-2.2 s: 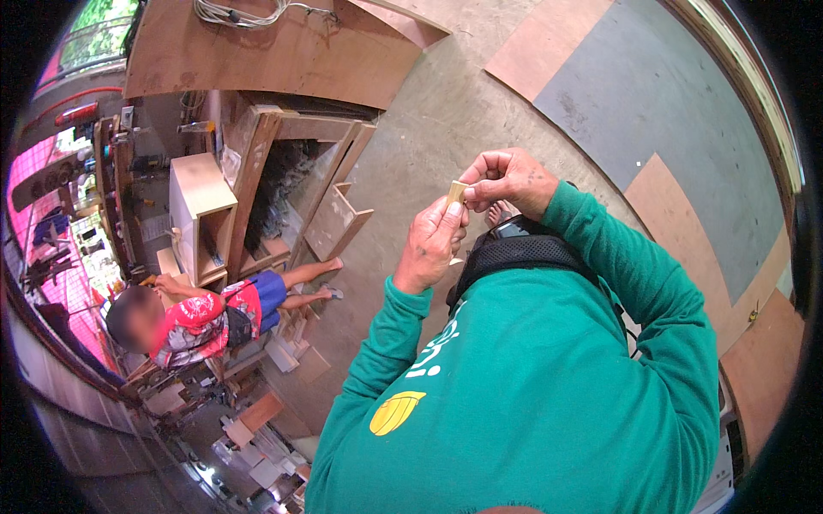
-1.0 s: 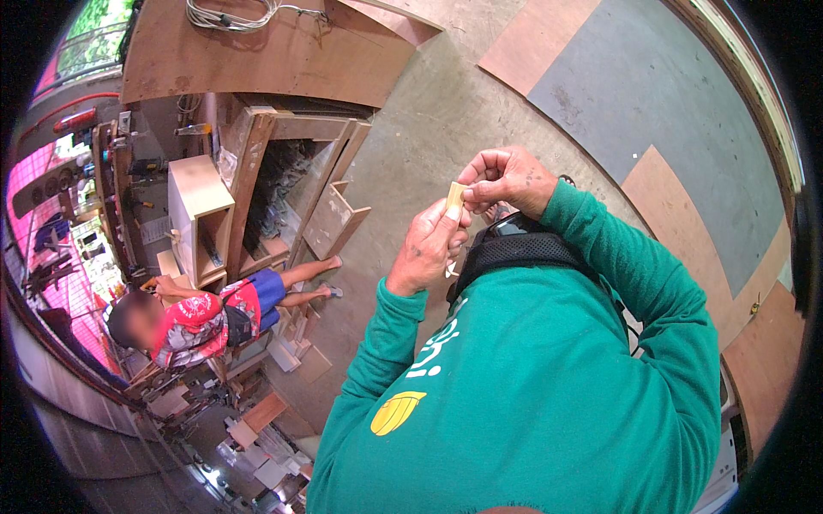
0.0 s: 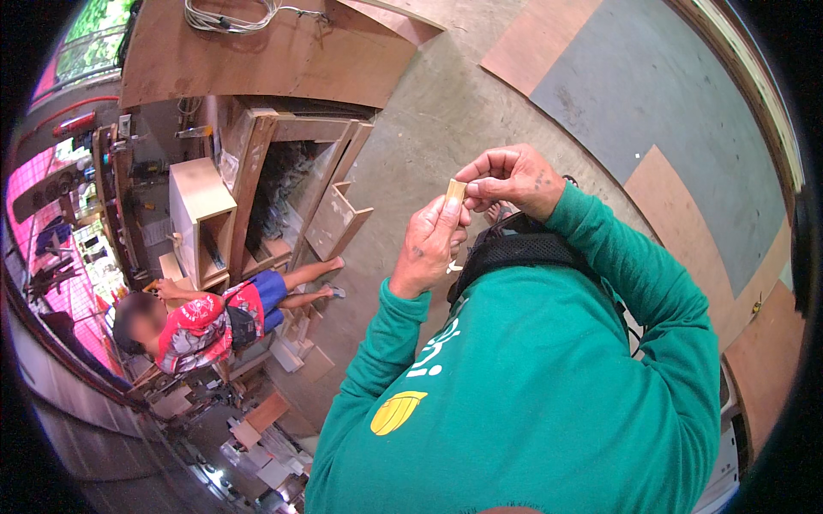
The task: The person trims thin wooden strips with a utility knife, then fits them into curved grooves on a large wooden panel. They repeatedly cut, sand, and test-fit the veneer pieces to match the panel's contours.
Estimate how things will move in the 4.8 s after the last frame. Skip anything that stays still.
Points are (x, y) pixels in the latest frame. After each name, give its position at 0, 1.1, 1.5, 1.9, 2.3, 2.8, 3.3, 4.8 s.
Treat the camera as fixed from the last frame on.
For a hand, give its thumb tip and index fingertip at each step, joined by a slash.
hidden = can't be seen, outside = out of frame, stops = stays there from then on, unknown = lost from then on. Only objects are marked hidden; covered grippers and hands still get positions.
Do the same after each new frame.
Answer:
thin pale wood veneer strip: (455, 191) (483, 215) (492, 222) (500, 231) (501, 228) (486, 210) (483, 192) (481, 171)
left hand: (455, 198)/(468, 217) (480, 221)/(485, 247) (489, 230)/(492, 255) (499, 241)/(498, 264) (500, 236)/(499, 261) (488, 219)/(489, 245) (485, 203)/(486, 226) (482, 177)/(494, 203)
right hand: (472, 187)/(461, 180) (495, 200)/(483, 204) (505, 209)/(494, 213) (511, 221)/(500, 220) (518, 221)/(505, 221) (512, 191)/(505, 195) (495, 197)/(499, 203) (495, 168)/(490, 161)

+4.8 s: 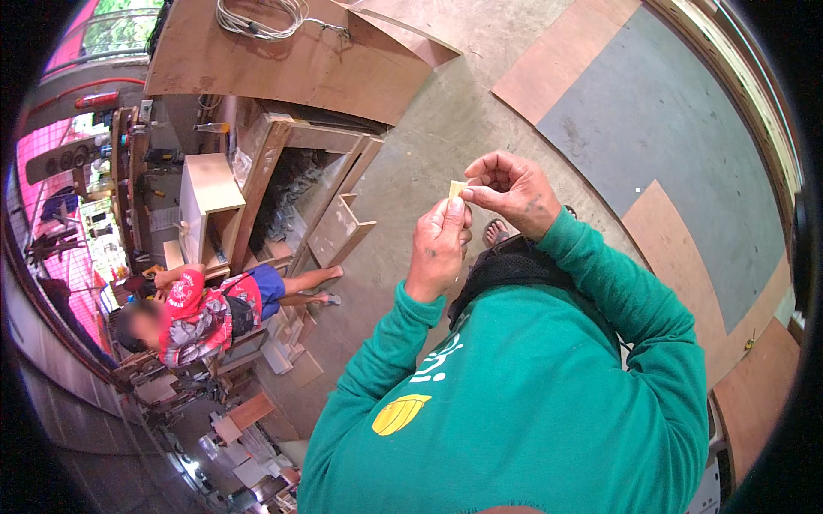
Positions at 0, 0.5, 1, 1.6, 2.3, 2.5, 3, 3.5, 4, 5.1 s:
thin pale wood veneer strip: (457, 191) (454, 195) (454, 197) (454, 201) (451, 200) (451, 202) (455, 206) (457, 210) (458, 213) (454, 203)
left hand: (456, 198)/(467, 222) (458, 203)/(469, 225) (458, 204)/(469, 228) (457, 207)/(468, 227) (453, 207)/(460, 232) (454, 210)/(459, 236) (451, 215)/(461, 240) (457, 216)/(462, 243) (459, 219)/(464, 245) (449, 208)/(459, 233)
right hand: (469, 189)/(466, 183) (469, 197)/(464, 188) (468, 200)/(463, 194) (468, 203)/(463, 198) (464, 204)/(460, 195) (465, 206)/(461, 199) (467, 210)/(461, 201) (468, 214)/(463, 206) (470, 215)/(464, 210) (478, 201)/(466, 194)

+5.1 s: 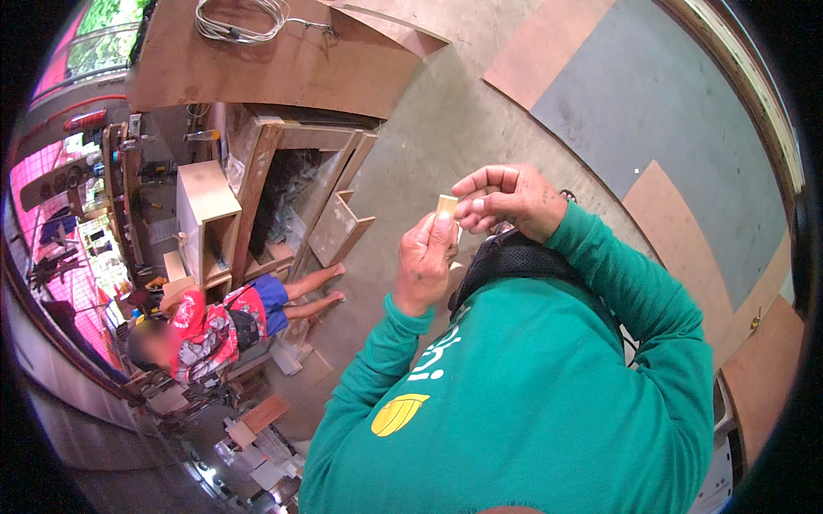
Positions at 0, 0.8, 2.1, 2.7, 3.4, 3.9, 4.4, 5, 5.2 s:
thin pale wood veneer strip: (446, 207) (349, 255) (315, 359) (383, 472) (386, 470) (388, 468) (319, 356) (275, 258) (273, 237)
black and yellow utility knife: hidden hidden outside outside outside hidden hidden (542, 380) (456, 220)
left hand: (441, 213)/(453, 237) (349, 254)/(361, 257) (315, 358)/(322, 355) (379, 473)/(381, 463) (386, 483)/(399, 480) (382, 466)/(391, 465) (314, 360)/(322, 354) (274, 263)/(282, 271) (271, 241)/(280, 249)
right hand: (471, 204)/(459, 196) (349, 250)/(353, 244) (310, 359)/(310, 362) (311, 476)/(310, 480) outside unknown

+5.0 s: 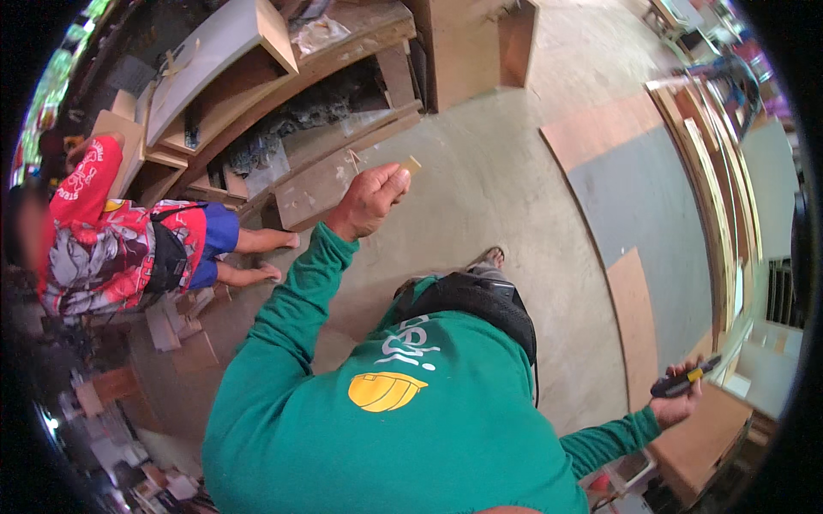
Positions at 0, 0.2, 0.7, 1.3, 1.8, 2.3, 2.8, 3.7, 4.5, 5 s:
thin pale wood veneer strip: (410, 166) (403, 132) (366, 58) (363, 50) (366, 51) (372, 61) (365, 53) stops
black and yellow utility knife: (685, 377) (670, 235) (497, 43) (395, 11) (374, 24) (377, 21) (373, 19) (374, 35) stops
left hand: (406, 172)/(395, 196) (401, 135)/(395, 159) (366, 58)/(370, 73) (363, 49)/(370, 60) (365, 50)/(371, 63) (376, 66)/(376, 72) (366, 53)/(374, 63) stops
right hand: (702, 376)/(704, 356) (684, 207)/(672, 199) (488, 38)/(487, 42) (402, 10)/(394, 9) (381, 26)/(373, 27) (383, 21)/(381, 28) (378, 22)/(365, 24) (382, 35)/(370, 37) stops

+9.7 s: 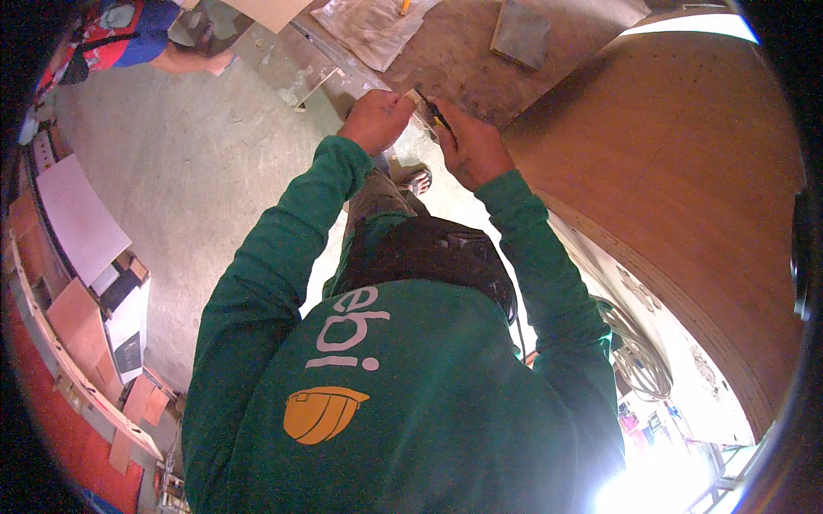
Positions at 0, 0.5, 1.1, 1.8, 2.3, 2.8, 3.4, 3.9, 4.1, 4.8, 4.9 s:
thin pale wood veneer strip: (411, 96) (411, 97) (410, 97) (413, 95) (463, 155) (485, 205) (413, 103) (402, 98) stops
black and yellow utility knife: (438, 117) (436, 116) (435, 116) (442, 127) (506, 145) (534, 181) (476, 132) (442, 126) (436, 120) stops
left hand: (413, 99)/(398, 117) (412, 100)/(398, 117) (414, 97)/(401, 116) (413, 96)/(403, 112) (455, 162)/(436, 179) (485, 222)/(444, 231) (414, 108)/(398, 124) (401, 101)/(389, 122) (408, 98)/(392, 120) stops
right hand: (440, 130)/(437, 103) (440, 132)/(436, 102) (440, 132)/(437, 105) (446, 144)/(442, 109) (489, 143)/(476, 141) (509, 198)/(495, 176) (471, 150)/(482, 115) (443, 141)/(447, 110) (440, 140)/(442, 103) stops

